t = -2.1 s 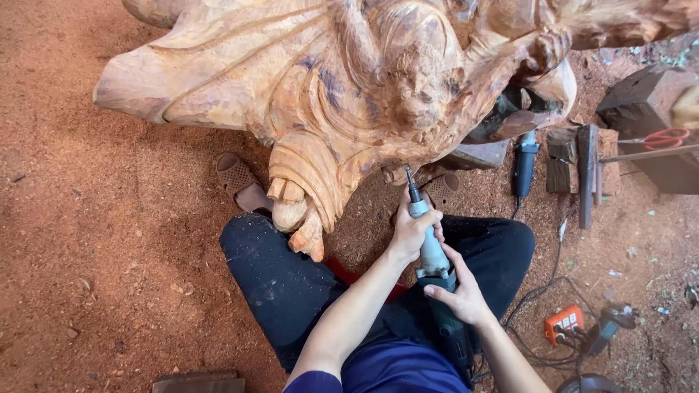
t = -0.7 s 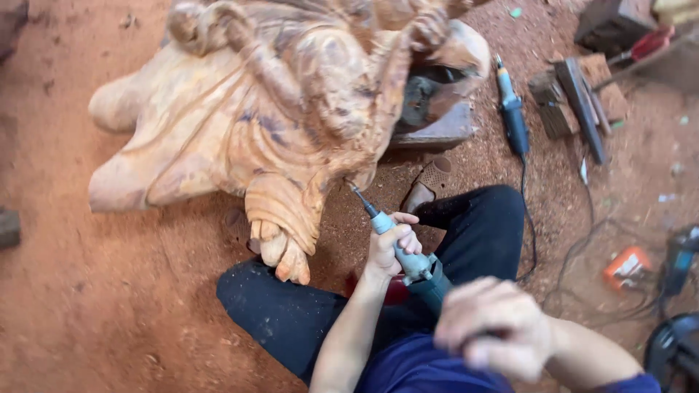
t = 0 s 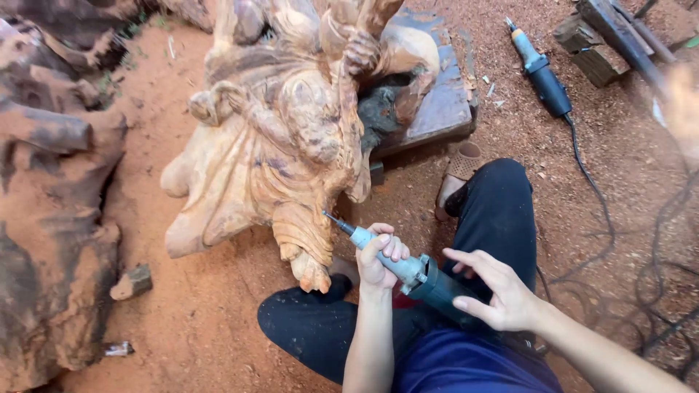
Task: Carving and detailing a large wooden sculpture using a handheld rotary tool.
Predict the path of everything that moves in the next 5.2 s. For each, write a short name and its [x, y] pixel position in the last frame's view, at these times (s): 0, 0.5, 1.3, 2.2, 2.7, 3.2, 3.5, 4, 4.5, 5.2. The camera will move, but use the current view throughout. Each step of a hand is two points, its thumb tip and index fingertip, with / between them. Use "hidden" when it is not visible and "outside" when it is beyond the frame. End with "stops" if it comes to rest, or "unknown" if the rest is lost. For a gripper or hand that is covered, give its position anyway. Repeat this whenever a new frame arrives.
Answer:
large teal and grey die grinder: [422, 278] [428, 236] [461, 138] [463, 137] [460, 138] [458, 135] [457, 135] [449, 132] [448, 133] [455, 140]
left hand: [388, 236]/[390, 232] [413, 170]/[408, 175] [438, 75]/[441, 60] [443, 72]/[446, 55] [442, 72]/[443, 55] [438, 74]/[445, 59] [437, 72]/[444, 60] [430, 71]/[438, 51] [428, 72]/[439, 53] [441, 75]/[441, 51]
right hand: [455, 302]/[447, 253] [453, 305]/[444, 266] [491, 208]/[500, 145] [492, 206]/[499, 144] [486, 211]/[502, 149] [484, 207]/[499, 142] [479, 207]/[498, 143] [471, 206]/[490, 144] [470, 207]/[488, 144] [472, 212]/[494, 152]

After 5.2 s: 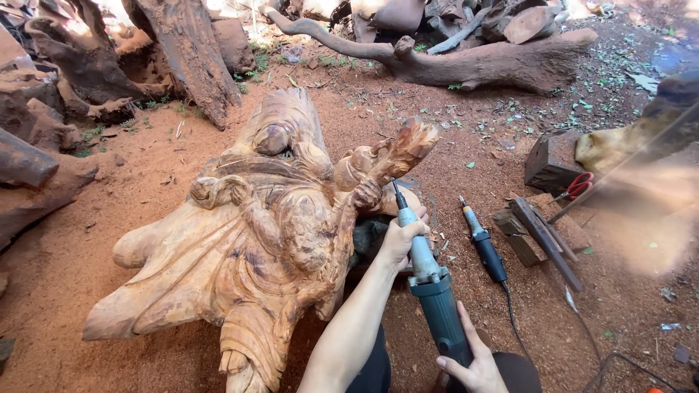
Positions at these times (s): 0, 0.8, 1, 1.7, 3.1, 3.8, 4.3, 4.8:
large teal and grey die grinder: [430, 284] [430, 287] [430, 287] [434, 289] [430, 279] [454, 264] stops
left hand: [428, 230]/[427, 211] [428, 233]/[425, 206] [426, 233]/[427, 208] [429, 233]/[428, 209] [429, 216]/[429, 198] [445, 194]/[427, 173] [447, 196]/[428, 177] [442, 195]/[424, 179]
right hand: [439, 357]/[460, 303] [437, 363]/[460, 306] [441, 364]/[461, 306] [441, 366]/[464, 308] [435, 361]/[462, 301] [467, 350]/[488, 285] [474, 350]/[492, 284] [480, 347]/[495, 281]

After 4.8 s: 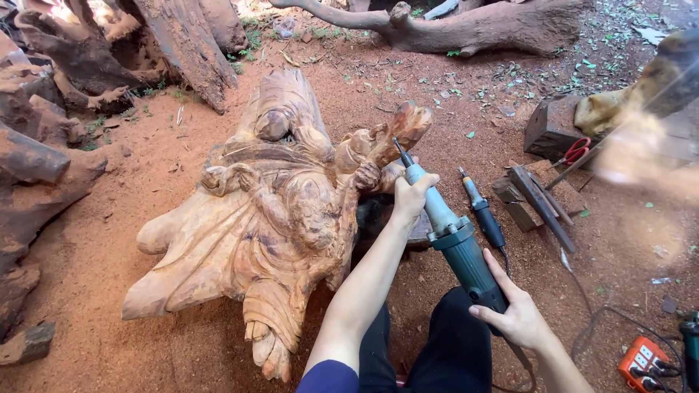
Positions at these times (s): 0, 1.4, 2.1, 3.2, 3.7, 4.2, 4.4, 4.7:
large teal and grey die grinder: [453, 236] [468, 238] [460, 234] [454, 238] [454, 241] [457, 243] stops
left hand: [436, 176]/[420, 160] [447, 176]/[442, 169] [435, 179]/[425, 167] [427, 182]/[428, 175] [427, 187]/[420, 170] [432, 186]/[437, 181] [434, 188]/[427, 170] [440, 187]/[429, 164]
right hand: [472, 310]/[486, 251] [493, 314]/[505, 251] [483, 313]/[494, 250] [478, 315]/[488, 252] [480, 317]/[488, 254] [484, 320]/[492, 258] stops

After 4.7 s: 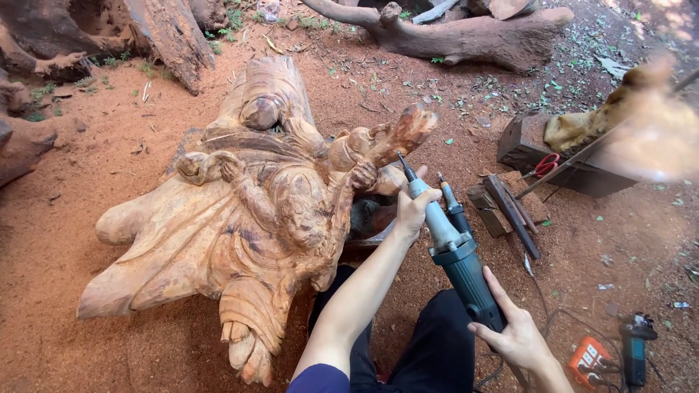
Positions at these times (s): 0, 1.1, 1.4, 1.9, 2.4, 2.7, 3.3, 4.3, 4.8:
right hand: [471, 327]/[486, 268] [461, 329]/[476, 272] [461, 329]/[474, 271] [459, 328]/[473, 273] [456, 326]/[472, 271] [466, 324]/[480, 269] [467, 324]/[481, 268] [467, 327]/[483, 272] [467, 327]/[484, 273]

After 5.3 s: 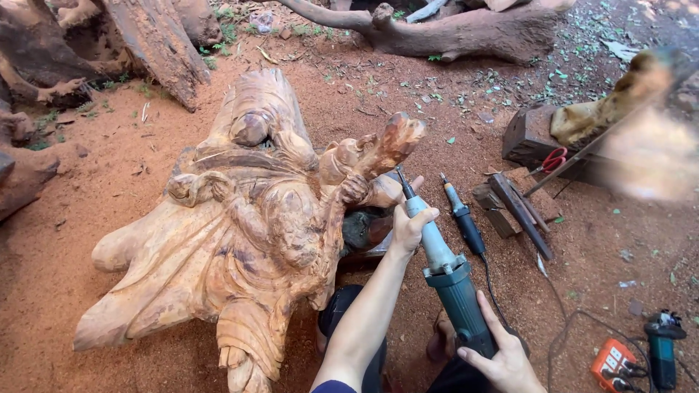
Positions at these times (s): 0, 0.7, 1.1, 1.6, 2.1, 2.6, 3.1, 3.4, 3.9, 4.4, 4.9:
left hand: [434, 211]/[422, 178] [433, 209]/[421, 176] [432, 209]/[420, 175] [419, 215]/[409, 183] [421, 215]/[411, 182] [420, 211]/[411, 179] [421, 214]/[410, 183] [419, 214]/[407, 184] [420, 214]/[407, 183] [423, 214]/[408, 183] [423, 214]/[422, 214]
right hand: [460, 352]/[481, 294] [456, 350]/[478, 292] [453, 350]/[475, 291] [449, 353]/[464, 294] stops

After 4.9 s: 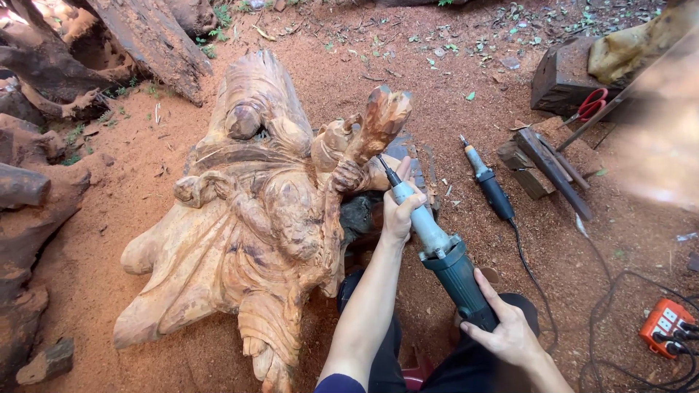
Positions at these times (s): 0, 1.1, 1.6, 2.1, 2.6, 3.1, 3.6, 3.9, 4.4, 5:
large teal and grey die grinder: [443, 253] [424, 248] [421, 257] [416, 264] [412, 261] [416, 281] [404, 268] stops
left hand: [422, 196]/[423, 195] [408, 188]/[408, 189] [408, 199]/[408, 199] [404, 207]/[408, 205] [404, 202]/[404, 202] [409, 222]/[401, 225] [402, 211]/[393, 215] stops
right hand: [465, 327]/[478, 271] [455, 328]/[462, 261] [451, 342]/[459, 274] [438, 349]/[451, 282] [431, 344]/[444, 279] [436, 365]/[448, 300] [413, 345]/[427, 286] [423, 343]/[433, 283] [425, 343]/[435, 281] [423, 348]/[431, 287]

